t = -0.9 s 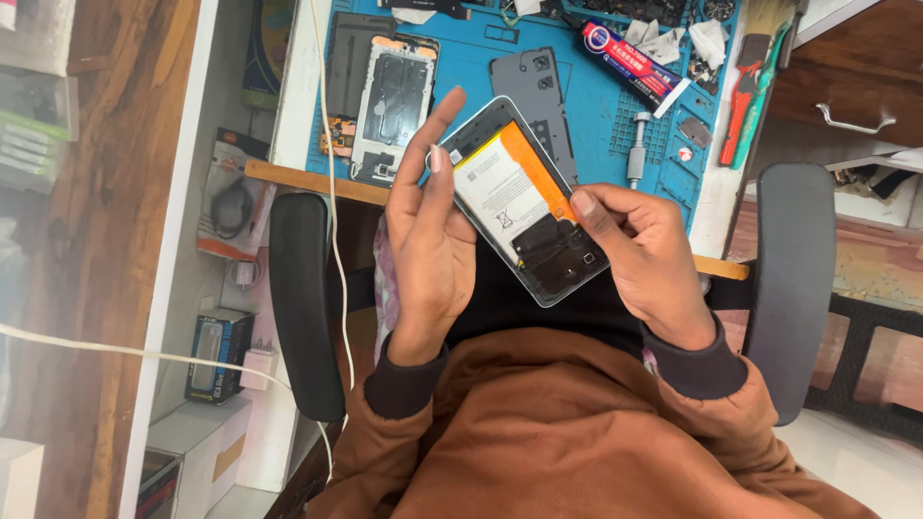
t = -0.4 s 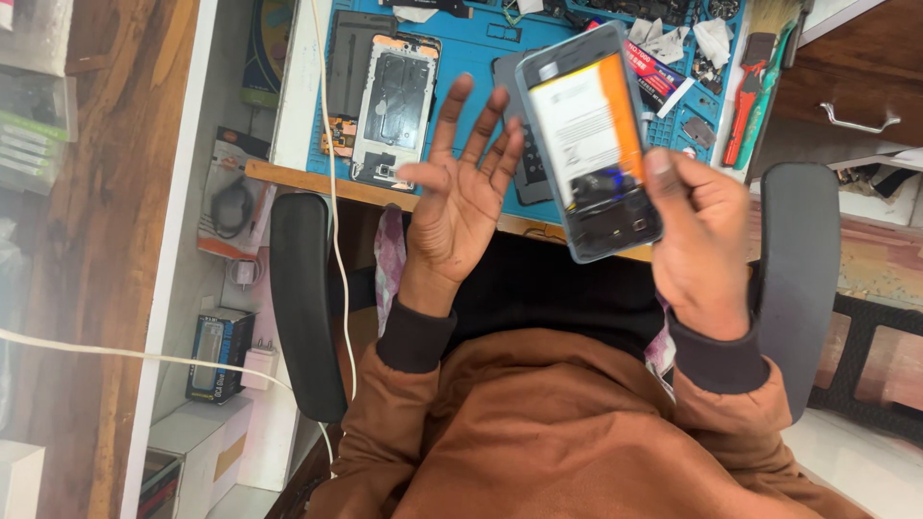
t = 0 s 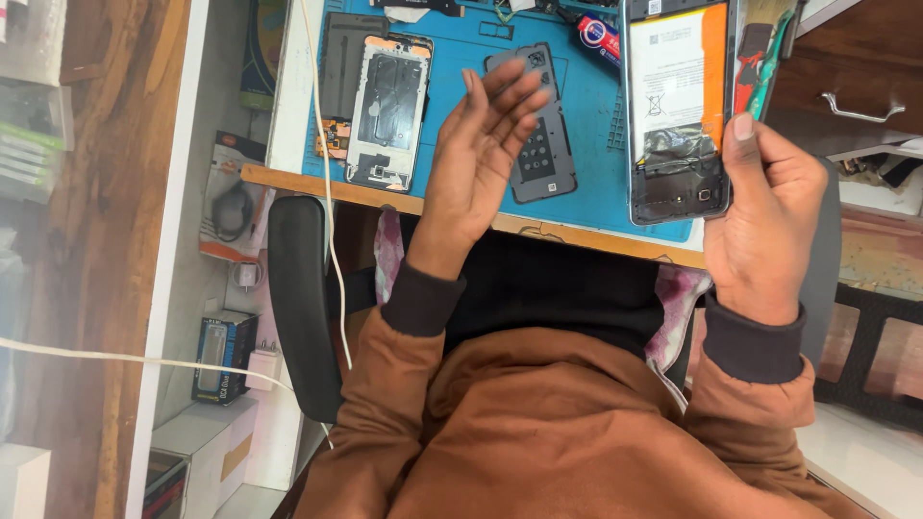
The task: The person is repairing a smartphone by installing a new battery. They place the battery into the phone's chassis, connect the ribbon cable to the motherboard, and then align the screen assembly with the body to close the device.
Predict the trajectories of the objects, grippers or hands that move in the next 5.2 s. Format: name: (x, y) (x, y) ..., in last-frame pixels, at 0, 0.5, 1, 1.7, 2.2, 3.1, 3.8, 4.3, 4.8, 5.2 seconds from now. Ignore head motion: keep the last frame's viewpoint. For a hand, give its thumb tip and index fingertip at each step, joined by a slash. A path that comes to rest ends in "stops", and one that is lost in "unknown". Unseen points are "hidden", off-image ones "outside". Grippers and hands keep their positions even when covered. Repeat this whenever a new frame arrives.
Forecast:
light blue smartphone with cracked screen and exposed battery: (678, 95) (664, 101) (572, 137) (588, 195) (557, 197) (584, 216) (570, 218) (542, 208) (537, 196) (515, 219)
left hand: (467, 91)/(514, 78) (478, 84)/(536, 20) (522, 113)/(544, 133) (529, 214)/(564, 178) (551, 208)/(583, 180) (620, 205)/(621, 171) (523, 217)/(565, 203) (542, 204)/(575, 197) (533, 202)/(439, 136) (539, 270)/(452, 207)
right hand: (749, 125)/(698, 127) (733, 126)/(694, 126) (629, 168)/(613, 169) (679, 212)/(668, 186) (678, 204)/(661, 185) (718, 200)/(712, 187) (704, 213)/(675, 191) (648, 184)/(631, 181) (635, 218)/(618, 186) (635, 203)/(600, 191)

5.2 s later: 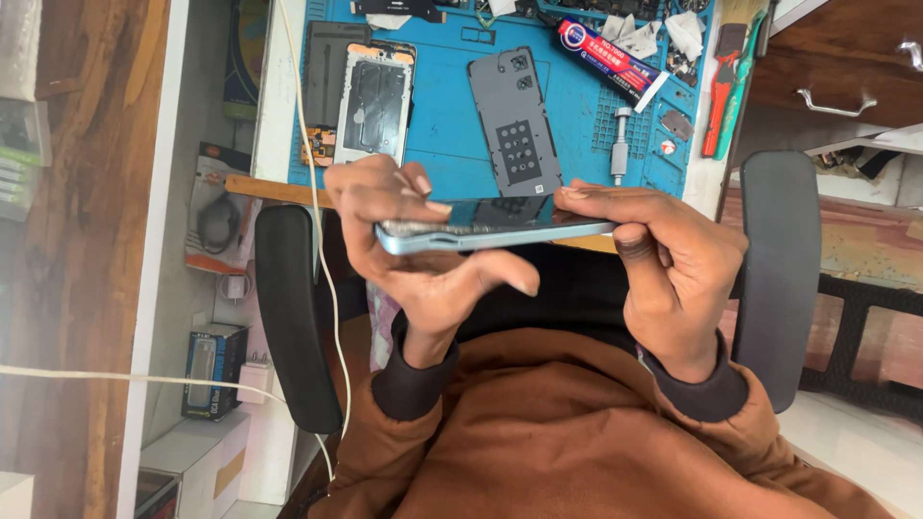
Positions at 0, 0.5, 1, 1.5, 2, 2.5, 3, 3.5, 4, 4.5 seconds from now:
light blue smartphone with cracked screen and exposed battery: (500, 223) (498, 226) (500, 228) (517, 227) (497, 223) (500, 194) (511, 216) (500, 221) (483, 220) (490, 215)
left hand: (525, 275)/(436, 214) (521, 283)/(456, 227) (527, 289)/(458, 235) (556, 249)/(483, 235) (510, 284)/(453, 236) (528, 165)/(452, 117) (535, 168)/(461, 86) (526, 179)/(461, 94) (514, 172)/(433, 82) (536, 217)/(444, 112)
right hand: (619, 205)/(585, 194) (594, 214)/(567, 190) (589, 203)/(564, 182) (551, 211)/(531, 198) (601, 206)/(555, 188) (565, 195)/(542, 177) (567, 209)/(556, 221) (567, 210)/(543, 221) (557, 219)/(521, 208) (556, 232)/(529, 212)

